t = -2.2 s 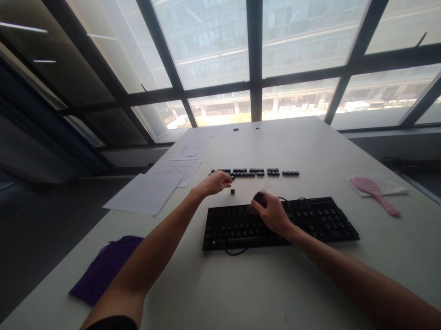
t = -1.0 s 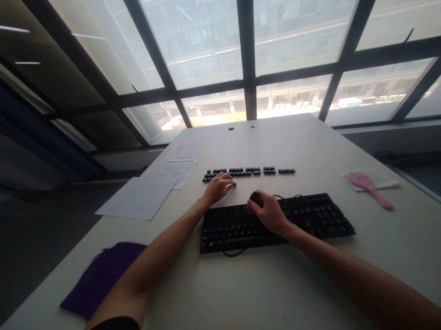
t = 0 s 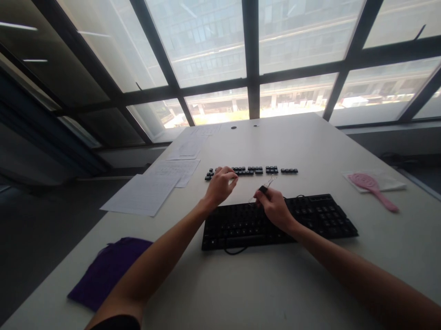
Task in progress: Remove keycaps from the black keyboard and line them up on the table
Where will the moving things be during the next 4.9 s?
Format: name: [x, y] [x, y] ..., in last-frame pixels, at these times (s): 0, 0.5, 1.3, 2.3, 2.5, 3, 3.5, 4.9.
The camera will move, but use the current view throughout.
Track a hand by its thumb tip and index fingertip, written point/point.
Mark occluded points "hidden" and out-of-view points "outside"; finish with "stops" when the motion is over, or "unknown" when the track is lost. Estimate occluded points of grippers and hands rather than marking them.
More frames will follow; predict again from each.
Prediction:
black wire keycap puller: [263, 191] [259, 200] [264, 201] [265, 197] [265, 196] [265, 196] [264, 197] [267, 203]
black keycap: hidden hidden hidden hidden hidden [236, 186] [238, 177] hidden
left hand: [237, 179]/[239, 180] [251, 209]/[254, 211] [259, 216]/[260, 213] [256, 216]/[261, 212] [258, 218]/[264, 215] [237, 186]/[238, 186] [239, 179]/[241, 179] [265, 218]/[265, 214]
right hand: [257, 191]/[256, 198] [256, 205]/[260, 212] [259, 205]/[261, 211] [259, 201]/[261, 209] [260, 200]/[262, 209] [259, 200]/[259, 210] [259, 200]/[260, 210] [264, 208]/[264, 213]

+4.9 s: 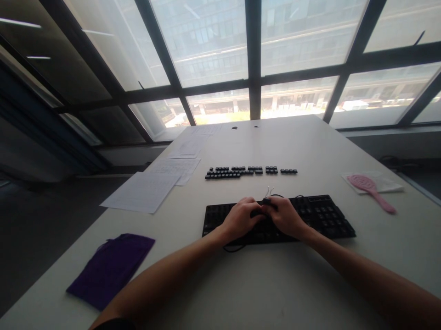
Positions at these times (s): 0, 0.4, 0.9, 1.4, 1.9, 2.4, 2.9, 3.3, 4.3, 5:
black wire keycap puller: [266, 202] [268, 198] [269, 195] [269, 195] [268, 196] [269, 196] [268, 196] [275, 190] [270, 199] [273, 194]
black keycap: hidden hidden hidden [245, 192] [241, 188] [243, 181] [241, 174] hidden hidden hidden
left hand: [263, 217]/[264, 213] [264, 214]/[265, 211] [260, 211]/[266, 206] [246, 196]/[250, 192] [243, 189]/[243, 187] [244, 183]/[245, 183] [242, 176]/[244, 174] [260, 197]/[263, 199] [268, 215]/[266, 211] [264, 209]/[269, 206]
right hand: [263, 206]/[263, 212] [264, 203]/[265, 210] [264, 199]/[265, 206] [264, 198]/[264, 207] [264, 199]/[264, 207] [263, 198]/[264, 208] [263, 198]/[264, 207] [268, 194]/[269, 201] [267, 202]/[267, 209] [267, 198]/[267, 204]

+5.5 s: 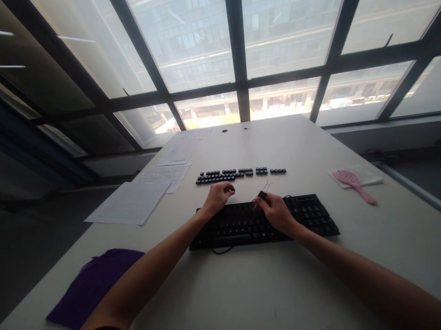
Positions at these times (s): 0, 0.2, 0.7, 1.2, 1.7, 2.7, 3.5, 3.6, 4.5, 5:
black wire keycap puller: [263, 195] [262, 196] [261, 196] [267, 190] [261, 207] [268, 198] [269, 197] [269, 197] [279, 191] [269, 200]
black keycap: [233, 191] [236, 189] [235, 177] hidden hidden hidden hidden hidden hidden hidden
left hand: [236, 192]/[236, 190] [238, 190]/[239, 189] [238, 179]/[239, 179] [247, 193]/[250, 194] [259, 217]/[263, 214] [260, 212]/[262, 208] [243, 191]/[244, 189] [243, 189]/[244, 188] [246, 184]/[249, 183] [261, 207]/[265, 209]
right hand: [257, 199]/[257, 208] [257, 199]/[257, 208] [256, 199]/[257, 208] [260, 194]/[262, 201] [260, 209]/[257, 214] [261, 202]/[257, 204] [263, 199]/[263, 209] [262, 199]/[263, 209] [272, 194]/[269, 198] [265, 204]/[264, 211]

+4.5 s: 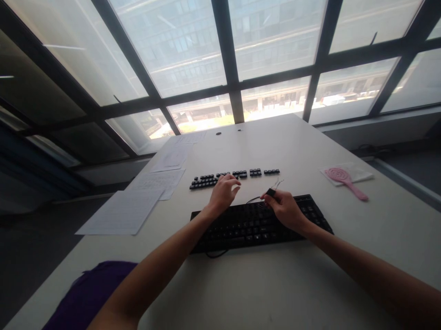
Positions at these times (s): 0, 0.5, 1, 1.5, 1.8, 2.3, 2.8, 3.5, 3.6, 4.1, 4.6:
black wire keycap puller: [271, 192] [261, 202] [264, 204] [266, 198] [266, 199] [271, 193] stops
black keycap: hidden hidden hidden hidden hidden [256, 205] [240, 189] [237, 181] stops
left hand: [240, 186]/[242, 186] [255, 209]/[259, 212] [265, 220]/[261, 215] [261, 214]/[262, 208] [260, 213]/[265, 210] [256, 209]/[258, 206] [243, 190]/[242, 190] [239, 183]/[239, 182] [239, 182]/[238, 181] stops
right hand: [264, 196]/[262, 200] [257, 207]/[257, 214] [260, 209]/[258, 215] [261, 202]/[259, 207] [260, 202]/[256, 203] [263, 196]/[262, 204] [263, 196]/[262, 207] stops

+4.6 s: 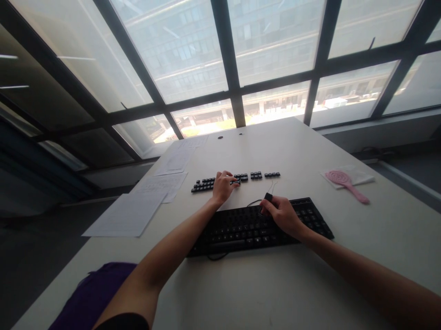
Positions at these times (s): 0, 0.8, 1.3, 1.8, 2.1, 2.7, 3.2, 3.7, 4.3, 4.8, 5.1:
black wire keycap puller: [268, 197] [267, 197] [267, 197] [267, 198] [267, 197] [274, 192] [275, 198] [275, 203] [280, 205] stops
left hand: [237, 184]/[238, 181] [238, 183]/[238, 181] [240, 184]/[241, 182] [239, 182]/[238, 179] [241, 184]/[239, 180] [255, 209]/[258, 209] [256, 220]/[259, 221] stops
right hand: [261, 200]/[262, 211] [261, 200]/[262, 211] [261, 200]/[262, 211] [262, 200]/[261, 211] [262, 200]/[262, 211] [267, 193]/[264, 196] [269, 203]/[270, 210] [268, 205]/[270, 215] [272, 210]/[269, 206] [271, 209]/[271, 210] [270, 210]/[270, 211]

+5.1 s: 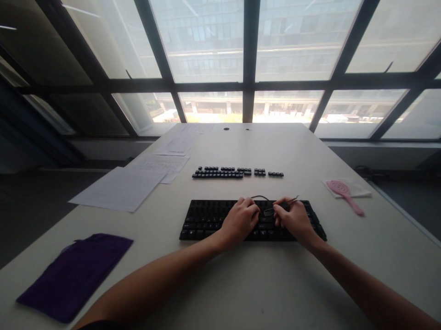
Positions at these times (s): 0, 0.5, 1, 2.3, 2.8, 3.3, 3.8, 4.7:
black wire keycap puller: [285, 205] [274, 207] [282, 206] [281, 209] [283, 207] [301, 189] [282, 199] [286, 198]
left hand: [259, 213]/[261, 215] [258, 213]/[262, 212] [268, 218]/[270, 212] [249, 184]/[251, 182] [248, 177]/[250, 176] [258, 186]/[260, 188] [269, 209]/[276, 212] [278, 214]/[279, 210]
right hand: [274, 206]/[273, 207] [267, 206]/[266, 209] [273, 202]/[273, 207] [271, 204]/[269, 210] [272, 202]/[270, 208] [289, 187]/[289, 192] [276, 202]/[278, 208] [279, 201]/[280, 208]

